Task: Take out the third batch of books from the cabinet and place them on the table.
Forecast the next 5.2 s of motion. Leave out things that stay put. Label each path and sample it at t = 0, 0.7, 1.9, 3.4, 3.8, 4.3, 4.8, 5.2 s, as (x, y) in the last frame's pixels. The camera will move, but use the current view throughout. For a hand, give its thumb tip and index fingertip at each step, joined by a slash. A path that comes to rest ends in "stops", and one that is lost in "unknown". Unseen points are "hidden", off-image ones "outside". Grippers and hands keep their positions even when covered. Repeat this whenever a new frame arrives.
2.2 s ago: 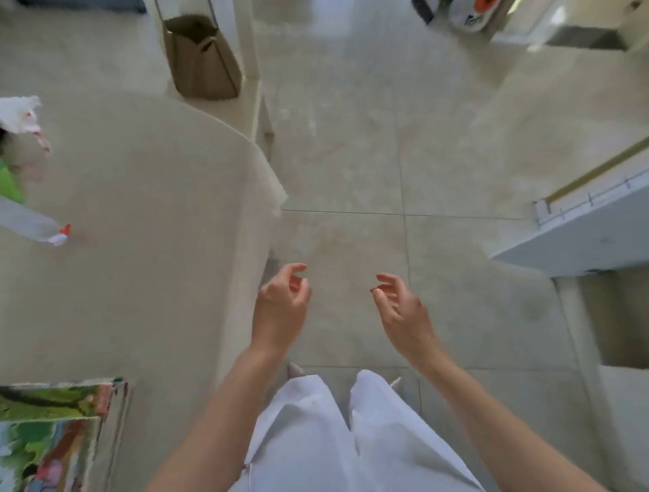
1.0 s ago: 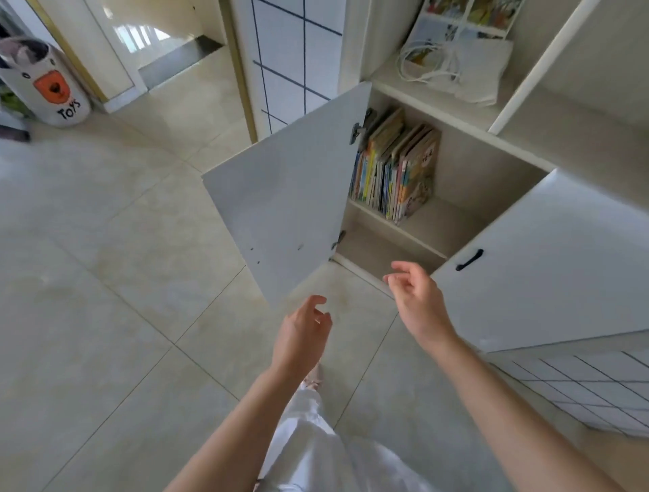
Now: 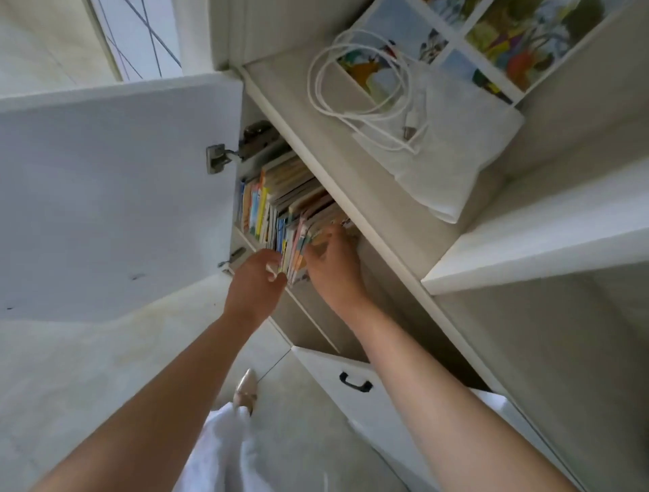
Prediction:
stack of textbooks with orange Chinese cover: (316, 235) (325, 228) (343, 229) (289, 285) (275, 295) (220, 355) (202, 474) outside
left hand: (279, 275)/(281, 255) (303, 263)/(290, 237) (324, 262)/(307, 234) (251, 309)/(242, 280) (233, 324)/(223, 286) (149, 381)/(137, 340) outside outside
right hand: (308, 245)/(319, 228) (322, 243)/(311, 192) (327, 250)/(320, 221) (313, 296)/(320, 270) (305, 315)/(306, 286) (260, 355)/(266, 310) (218, 400)/(224, 398) outside

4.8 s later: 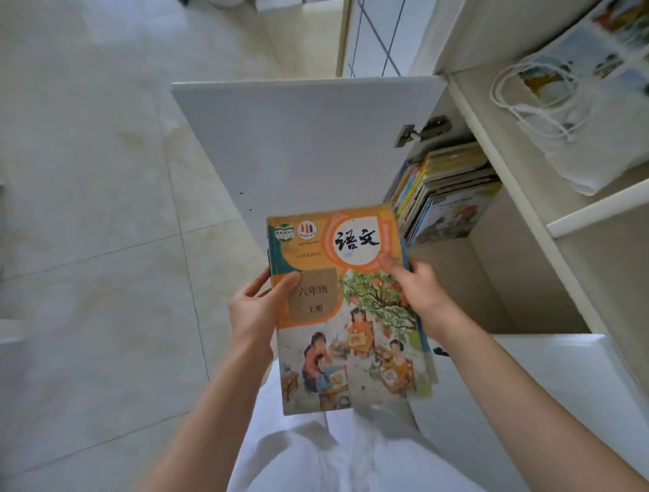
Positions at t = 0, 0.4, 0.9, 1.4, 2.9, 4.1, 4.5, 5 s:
stack of textbooks with orange Chinese cover: (347, 308) (271, 336) (46, 447) outside outside outside outside outside
left hand: (296, 277)/(277, 265) (197, 383)/(156, 346) outside outside outside outside outside unknown
right hand: (378, 254)/(375, 264) (247, 296)/(274, 306) outside outside outside outside outside unknown

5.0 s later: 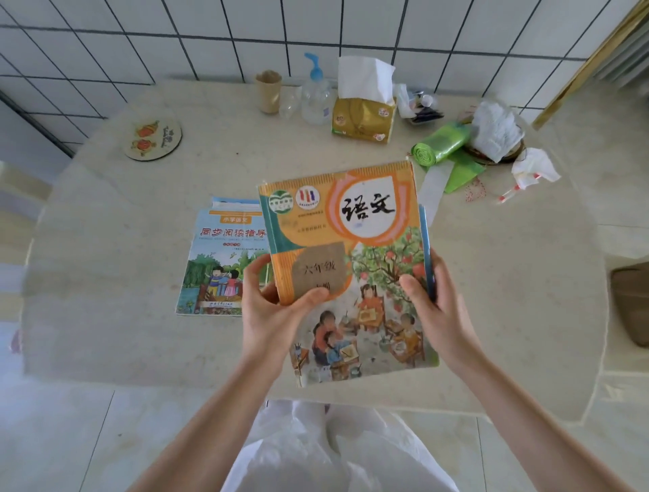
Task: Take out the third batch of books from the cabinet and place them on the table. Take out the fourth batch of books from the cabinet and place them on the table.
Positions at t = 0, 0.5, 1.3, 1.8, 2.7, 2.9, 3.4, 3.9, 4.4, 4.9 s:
stack of textbooks with orange Chinese cover: (350, 272) (269, 249) (258, 254) (254, 253) (252, 245) (252, 245) (252, 245) (252, 245) hidden hidden
left hand: (324, 297)/(278, 259) (202, 242)/(168, 202) (197, 241)/(182, 217) (194, 243)/(185, 217) (188, 231)/(171, 194) (188, 236)/(183, 205) (256, 390)/(274, 378) outside outside unknown
right hand: (403, 277)/(408, 273) (280, 237)/(289, 241) (247, 237)/(268, 234) (245, 249)/(278, 227) (261, 258)/(282, 231) (259, 267)/(278, 242) (303, 469)/(324, 447) outside outside unknown

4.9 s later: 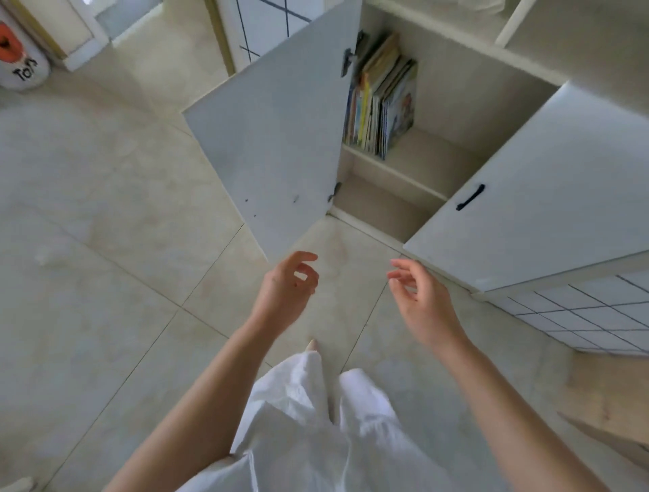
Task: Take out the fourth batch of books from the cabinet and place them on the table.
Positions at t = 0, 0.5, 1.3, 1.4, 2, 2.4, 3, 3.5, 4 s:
stack of picture books with 'A Seaside Shock' cover: (398, 110) (398, 110) (398, 110) (398, 110) (399, 101) (405, 103) (403, 101) (412, 103) (409, 125)
left hand: (310, 274)/(319, 259) (373, 144)/(381, 138) (387, 127)/(385, 119) (388, 127)/(382, 118) (386, 129)/(373, 111) (392, 134)/(383, 113) (396, 129)/(373, 104) (407, 133)/(391, 112) (405, 149)/(391, 127)
right hand: (394, 279)/(389, 263) (430, 157)/(427, 149) (410, 77)/(405, 94) (403, 78)/(402, 93) (383, 88)/(393, 98) (397, 98)/(398, 103) (380, 83)/(400, 93) (393, 102)/(409, 95) (392, 121)/(407, 111)

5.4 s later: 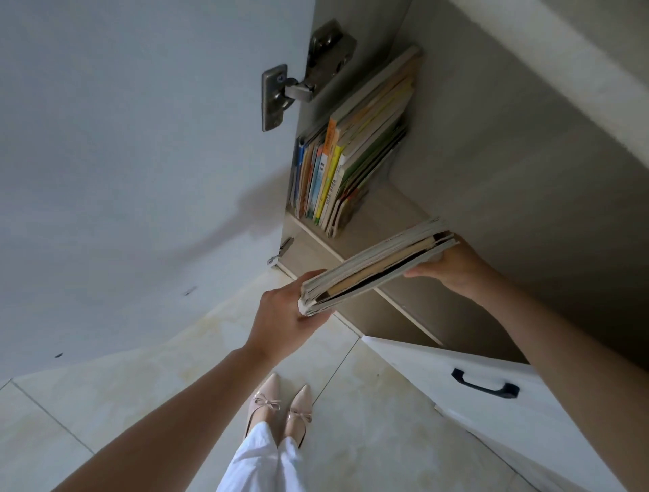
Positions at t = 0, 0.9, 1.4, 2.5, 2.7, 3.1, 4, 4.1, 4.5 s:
stack of picture books with 'A Seaside Shock' cover: (377, 268) outside hidden hidden hidden hidden hidden hidden hidden
left hand: (333, 306)/(330, 278) outside unknown
right hand: (398, 277)/(400, 246) outside/(546, 467) unknown

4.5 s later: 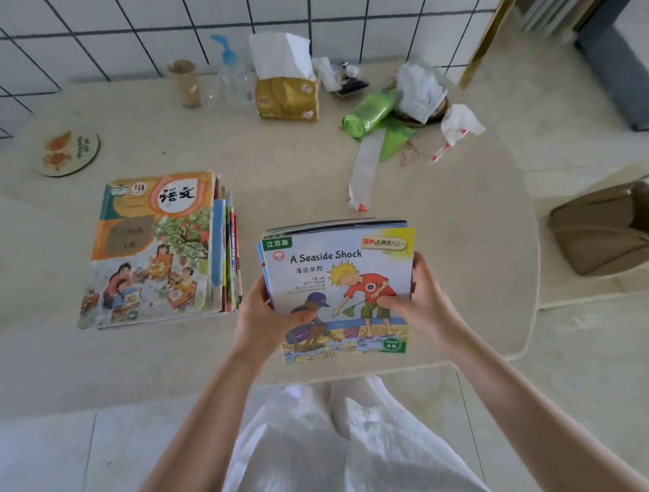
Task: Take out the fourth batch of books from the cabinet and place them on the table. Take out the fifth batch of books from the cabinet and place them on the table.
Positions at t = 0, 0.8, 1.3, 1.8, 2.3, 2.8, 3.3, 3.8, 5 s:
stack of picture books with 'A Seaside Shock' cover: (340, 292) (330, 293) (327, 274) (305, 252) (298, 257) (298, 253) (294, 254) (294, 254) hidden
left hand: (312, 321)/(291, 282) (295, 321)/(276, 295) (294, 304)/(275, 280) (276, 274)/(248, 261) (278, 276)/(242, 262) (280, 268)/(263, 255) (319, 283)/(321, 267) (347, 354)/(357, 348) outside
right hand: (377, 299)/(391, 259) (360, 309)/(370, 270) (364, 293)/(364, 273) (337, 253)/(337, 254) (329, 264)/(322, 260) (339, 259)/(330, 257) (380, 296)/(377, 276) (388, 400)/(392, 380) outside

